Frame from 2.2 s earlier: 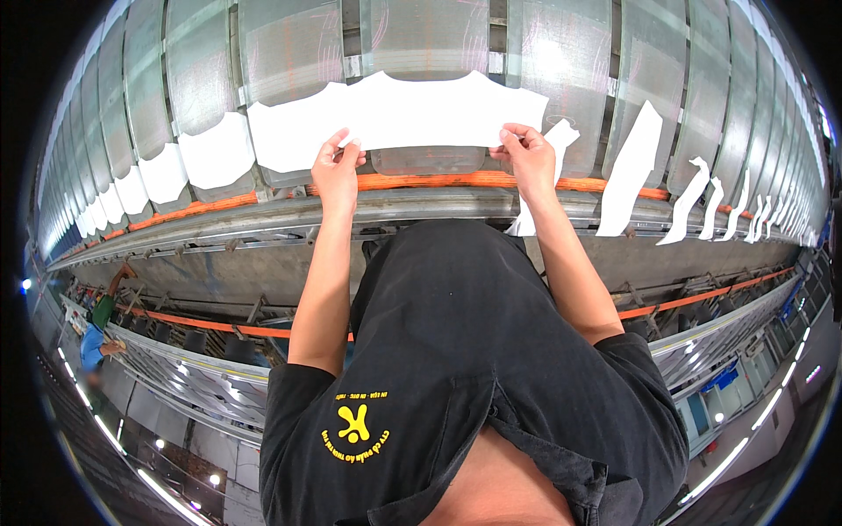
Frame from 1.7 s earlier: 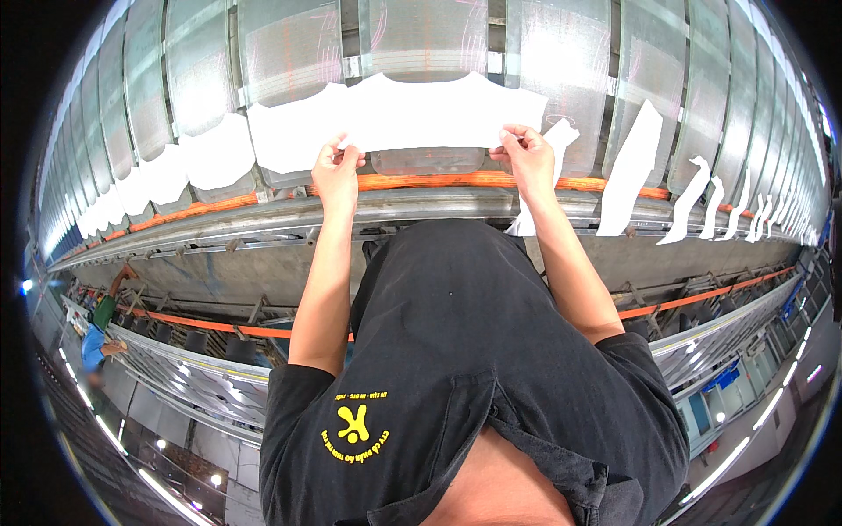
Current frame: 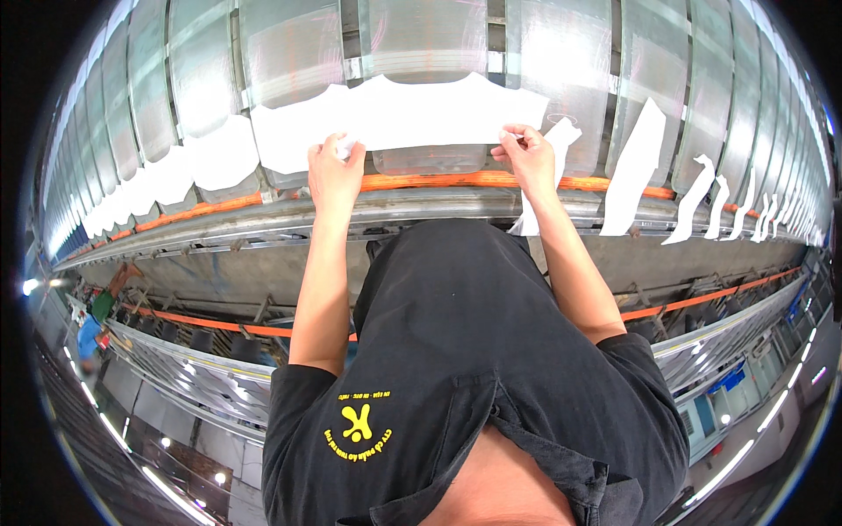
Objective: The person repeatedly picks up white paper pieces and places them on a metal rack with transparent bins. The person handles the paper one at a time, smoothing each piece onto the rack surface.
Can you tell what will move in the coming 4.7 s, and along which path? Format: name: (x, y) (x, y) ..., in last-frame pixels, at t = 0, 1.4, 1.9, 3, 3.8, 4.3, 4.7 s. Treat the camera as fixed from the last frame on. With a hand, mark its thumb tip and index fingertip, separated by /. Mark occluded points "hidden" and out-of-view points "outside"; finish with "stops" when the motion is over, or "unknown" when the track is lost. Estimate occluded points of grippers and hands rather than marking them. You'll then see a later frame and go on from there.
left hand: (360, 148)/(340, 136) (445, 125)/(410, 89) (383, 110)/(359, 91) (417, 141)/(408, 133) (412, 150)/(407, 145) (429, 172)/(425, 117) (465, 190)/(458, 130)
right hand: (503, 133)/(503, 130) (485, 118)/(501, 95) (476, 117)/(493, 93) (443, 138)/(451, 132) (456, 150)/(453, 143) (460, 155)/(451, 150) (486, 155)/(483, 148)

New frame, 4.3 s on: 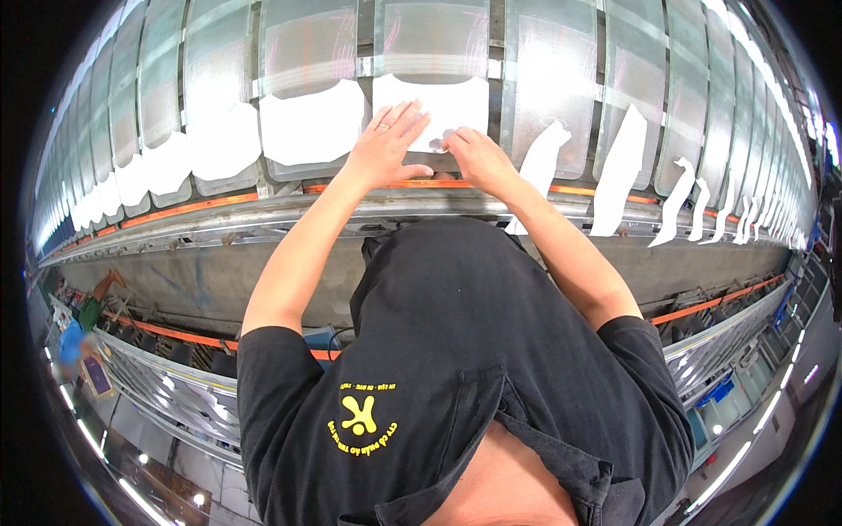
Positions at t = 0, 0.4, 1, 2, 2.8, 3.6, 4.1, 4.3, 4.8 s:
white shaped paper piece: (537, 170) (537, 170) (537, 170) (537, 170) (537, 170) (533, 180) (565, 146) (544, 126) (575, 126)
left hand: (429, 168)/(430, 115) (462, 188)/(458, 130) (414, 171)/(398, 125) (405, 151)/(401, 146) (490, 155)/(479, 105) (526, 193)/(517, 182) (508, 144)/(514, 140) (474, 149)/(479, 159) (541, 118)/(548, 117)
right hand: (459, 153)/(451, 148) (485, 153)/(482, 146) (422, 162)/(424, 153) (424, 154)/(427, 149) (545, 210)/(544, 208) (552, 164)/(549, 170) (633, 140)/(626, 142) (604, 147)/(596, 150) (646, 142)/(637, 145)

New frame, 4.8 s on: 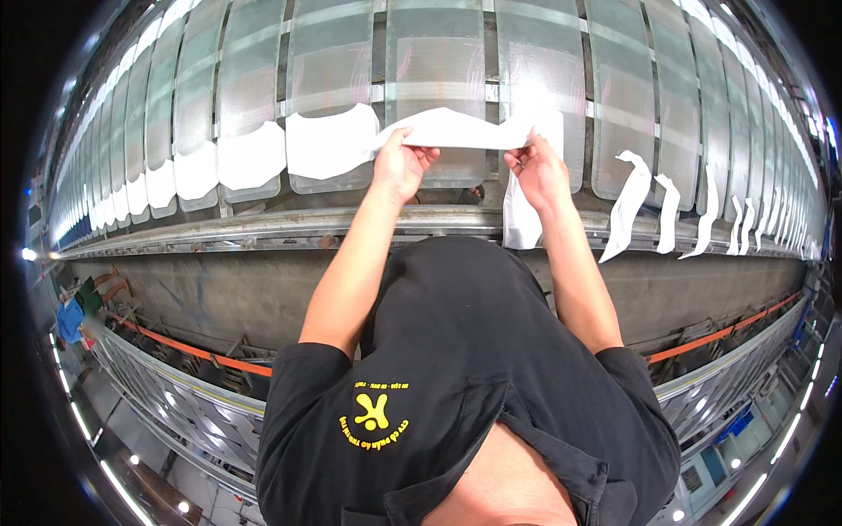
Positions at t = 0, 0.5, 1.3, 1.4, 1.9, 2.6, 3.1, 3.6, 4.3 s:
white shaped paper piece: (454, 129) (446, 169) (451, 141) (446, 132) (436, 32) (435, 92) (437, 84) (439, 76) (440, 113)
left hand: (409, 127)/(423, 126) (398, 166)/(402, 166) (372, 146)/(378, 145) (370, 149)/(374, 151) (342, 28)/(337, 16) (366, 109)/(367, 101) outside (377, 90)/(371, 83) (377, 126)/(371, 120)
right hand: (536, 128)/(525, 133) (518, 158)/(508, 160) (539, 138)/(530, 140) (533, 139)/(526, 141) (548, 40)/(543, 27) (509, 101)/(504, 101) outside (512, 86)/(509, 86) (511, 126)/(508, 125)

